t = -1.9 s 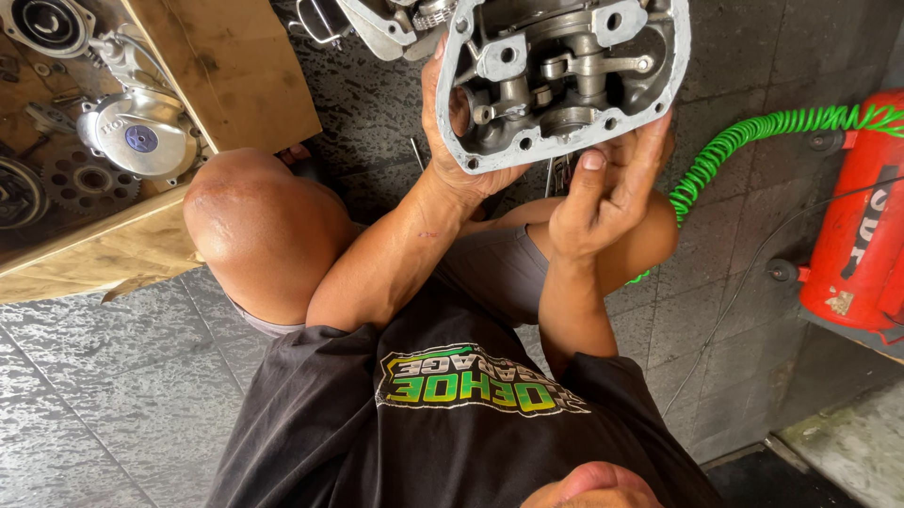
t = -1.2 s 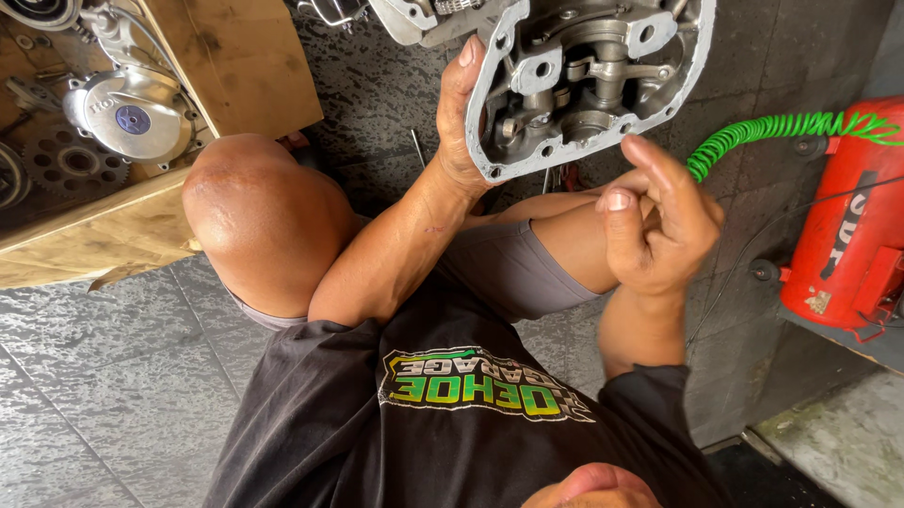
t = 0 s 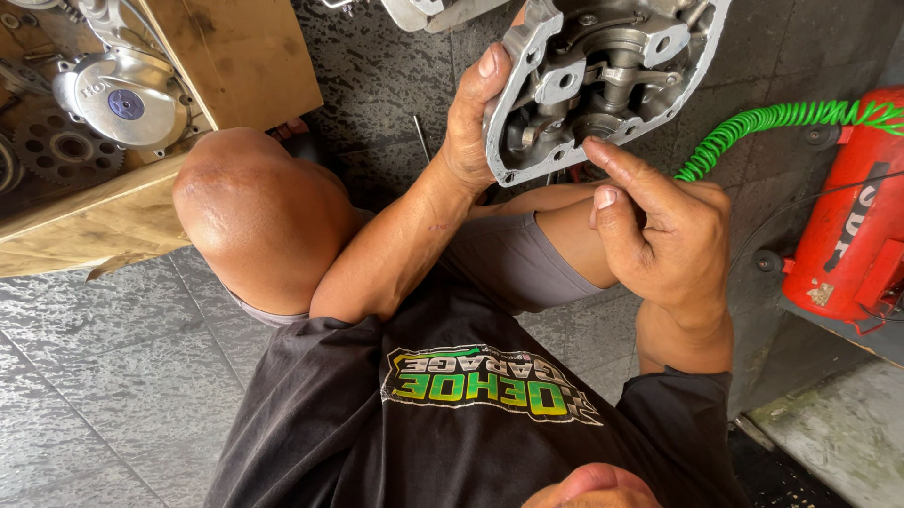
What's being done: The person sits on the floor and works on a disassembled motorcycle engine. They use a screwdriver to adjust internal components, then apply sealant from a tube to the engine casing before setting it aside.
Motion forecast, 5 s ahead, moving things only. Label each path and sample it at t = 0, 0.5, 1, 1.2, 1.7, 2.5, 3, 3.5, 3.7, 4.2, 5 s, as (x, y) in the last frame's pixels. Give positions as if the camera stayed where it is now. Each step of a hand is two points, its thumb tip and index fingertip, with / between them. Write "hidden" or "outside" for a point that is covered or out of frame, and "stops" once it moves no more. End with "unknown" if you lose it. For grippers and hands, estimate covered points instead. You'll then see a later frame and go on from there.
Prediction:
aluminium cylinder head cover with rocker arms: (605, 76) (607, 76) (596, 80) (599, 79) (602, 79) (600, 83) (601, 81) (602, 75) (600, 62) (456, 68) (378, 2)
left hand: (489, 60)/(551, 7) (489, 58)/(561, 25) (474, 51)/(551, 38) (478, 42)/(559, 43) (482, 42)/(562, 51) (480, 29)/(577, 26) (491, 26)/(574, 28) (495, 36)/(561, 35) (487, 29)/(558, 39) (298, 98)/(399, 41) (235, 47)/outside
right hand: (607, 185)/(599, 136) (599, 190)/(597, 141) (654, 188)/(650, 148) (640, 180)/(639, 130) (644, 163)/(646, 100) (835, 98)/(790, 57) (745, 103)/(659, 74) (599, 231)/(607, 191) (754, 186)/(757, 140) outside (441, 193)/(425, 169)

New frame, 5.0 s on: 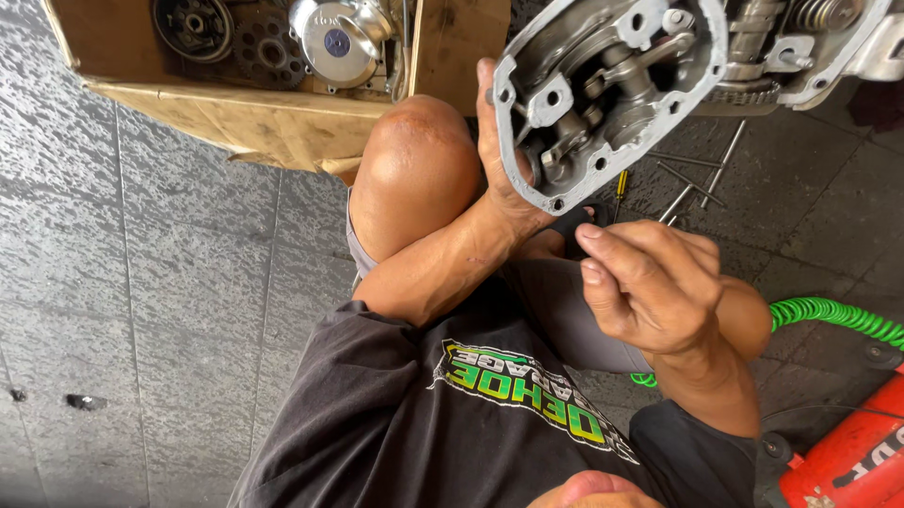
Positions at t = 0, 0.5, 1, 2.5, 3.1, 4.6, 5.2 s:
aluminium cylinder head cover with rocker arms: (607, 92) (637, 172) (590, 144) (651, 150) (678, 151) (694, 171) (698, 172)
left hand: (482, 71)/(567, 65) (533, 118)/(619, 123) (510, 113)/(604, 107) (540, 111)/(637, 110) (548, 128)/(636, 126) (596, 138)/(670, 156) (601, 139)/(678, 155)
right hand: (589, 250)/(591, 227) outside outside outside outside (781, 225)/(831, 195) (785, 216)/(832, 187)

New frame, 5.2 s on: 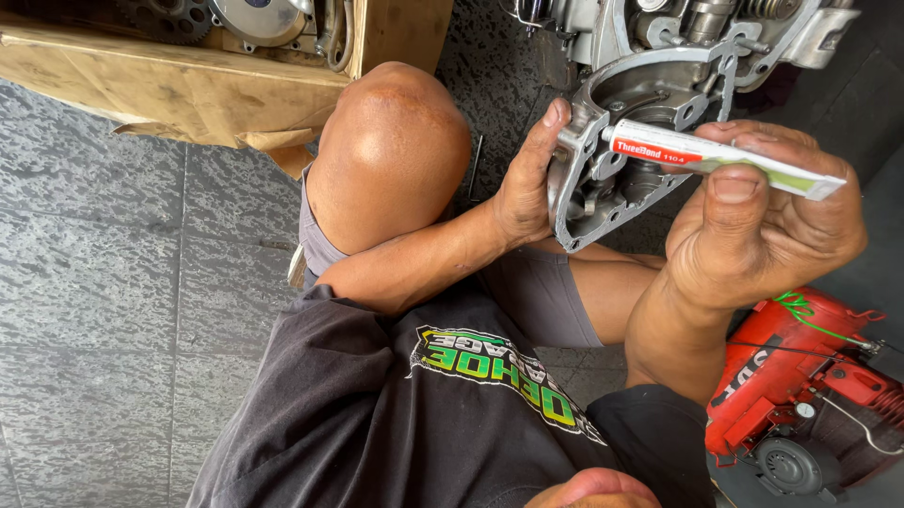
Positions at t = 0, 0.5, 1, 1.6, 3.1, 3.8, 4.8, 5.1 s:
ThreeBond sealant tube: (723, 161) (723, 162) (706, 190) (684, 215) (655, 267) stops
left hand: (553, 105)/(619, 122) (563, 106)/(627, 124) (568, 106)/(632, 114) (566, 106)/(625, 114) (545, 101)/(612, 124) (538, 100)/(607, 125) (532, 108)/(604, 118) (532, 107)/(604, 121)
right hand: (735, 174)/(766, 148) (728, 185)/(764, 159) (720, 199)/(756, 172) (697, 222)/(729, 198) (665, 277)/(687, 249) (656, 280)/(677, 258) (658, 286)/(681, 264) (664, 282)/(688, 258)

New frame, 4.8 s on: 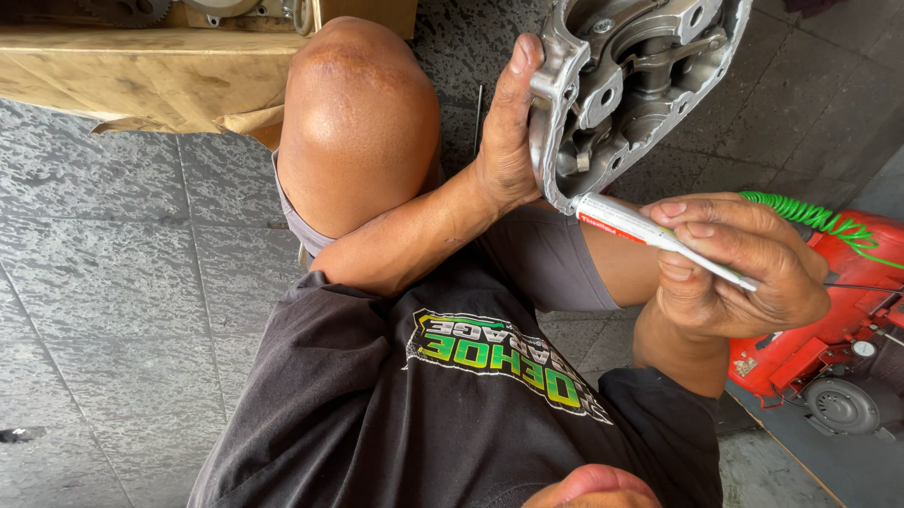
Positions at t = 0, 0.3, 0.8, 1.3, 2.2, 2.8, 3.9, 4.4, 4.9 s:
aluminium cylinder head cover with rocker arms: (636, 82) (637, 85) (637, 82) (634, 88) (627, 99) (621, 105) (616, 107) stops
ThreeBond sealant tube: (664, 241) (670, 236) (656, 260) (662, 252) (655, 267) (720, 221) (736, 225) (810, 189) (840, 166)
left hand: (518, 50)/(610, 51) (518, 50)/(610, 56) (515, 51)/(606, 51) (510, 56)/(608, 53) (493, 61)/(594, 75) (488, 66)/(578, 67) (488, 74)/(575, 76) (487, 79)/(553, 69) (485, 87)/(543, 73)
right hand: (669, 256)/(698, 227) (676, 251)/(708, 219) (672, 271)/(702, 242) (679, 262)/(708, 238) (666, 273)/(694, 253) (734, 233)/(767, 218) (740, 240)/(769, 225) (828, 200)/(847, 190) (862, 177)/(873, 167)

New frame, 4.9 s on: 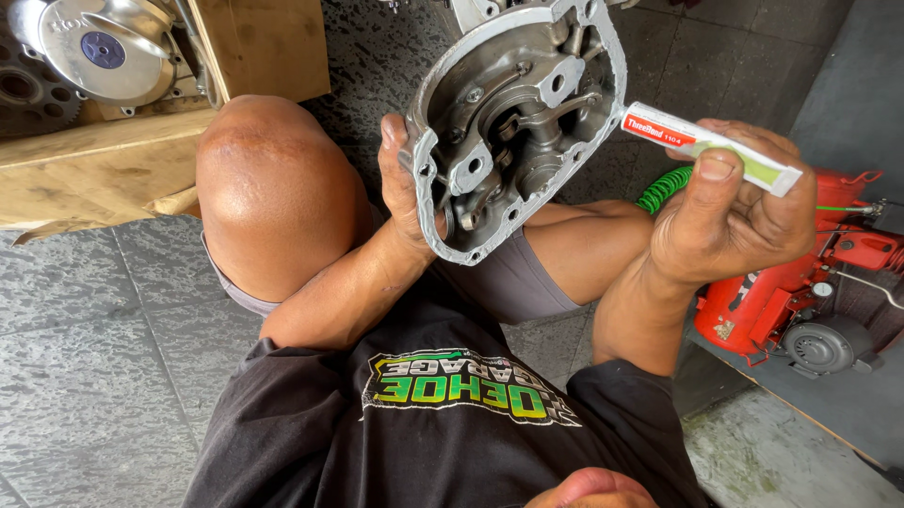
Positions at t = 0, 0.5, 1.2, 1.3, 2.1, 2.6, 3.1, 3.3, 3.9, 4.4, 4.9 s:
aluminium cylinder head cover with rocker arms: (517, 130) (521, 133) (527, 134) (527, 133) (539, 138) (546, 142) (549, 145) (549, 147) (545, 145) stops
ThreeBond sealant tube: (709, 148) (715, 148) (734, 119) (732, 126) (751, 97) (754, 81) (739, 78) (746, 71) (769, 65) (751, 77) (767, 69)
left hand: (391, 129)/(444, 107) (395, 130)/(443, 112) (396, 125)/(484, 120) (395, 123)/(489, 117) (410, 114)/(511, 106) (428, 119)/(520, 111) (433, 123)/(523, 139) (430, 125)/(523, 140) (428, 124)/(514, 113) (430, 126)/(513, 111) (421, 128)/(513, 122)
right hand: (726, 155)/(737, 143) (729, 159)/(741, 147) (751, 130)/(764, 113) (749, 135)/(761, 119) (767, 108)/(782, 87) (772, 93)/(789, 64) (758, 86)/(791, 58) (760, 81)/(795, 53) (782, 79)/(797, 53) (777, 78)/(792, 55) (782, 70)/(801, 50)

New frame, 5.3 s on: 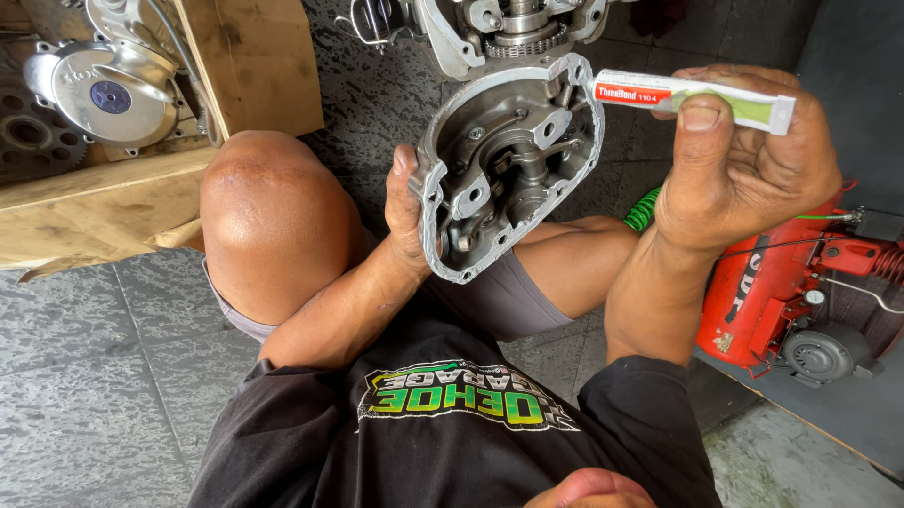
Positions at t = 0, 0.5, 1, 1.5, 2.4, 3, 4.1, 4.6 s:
aluminium cylinder head cover with rocker arms: (508, 167) (501, 158) (489, 139) (442, 129) (468, 149) (482, 152) (499, 147) (500, 134)
ThreeBond sealant tube: (692, 100) (692, 132) (617, 77) (538, 103) (625, 174) (610, 190) (586, 231) (579, 229)
left hand: (392, 152)/(483, 148) (382, 142)/(466, 128) (369, 130)/(437, 107) (376, 119)/(450, 115) (346, 146)/(421, 121) (363, 148)/(442, 128) (375, 139)/(463, 119) (380, 131)/(471, 125)
right hand: (708, 97)/(721, 85) (714, 129)/(720, 119) (610, 72)/(611, 73) (522, 98)/(523, 97) (640, 182)/(655, 179) (629, 194)/(642, 185) (599, 237)/(616, 219) (587, 231)/(603, 224)

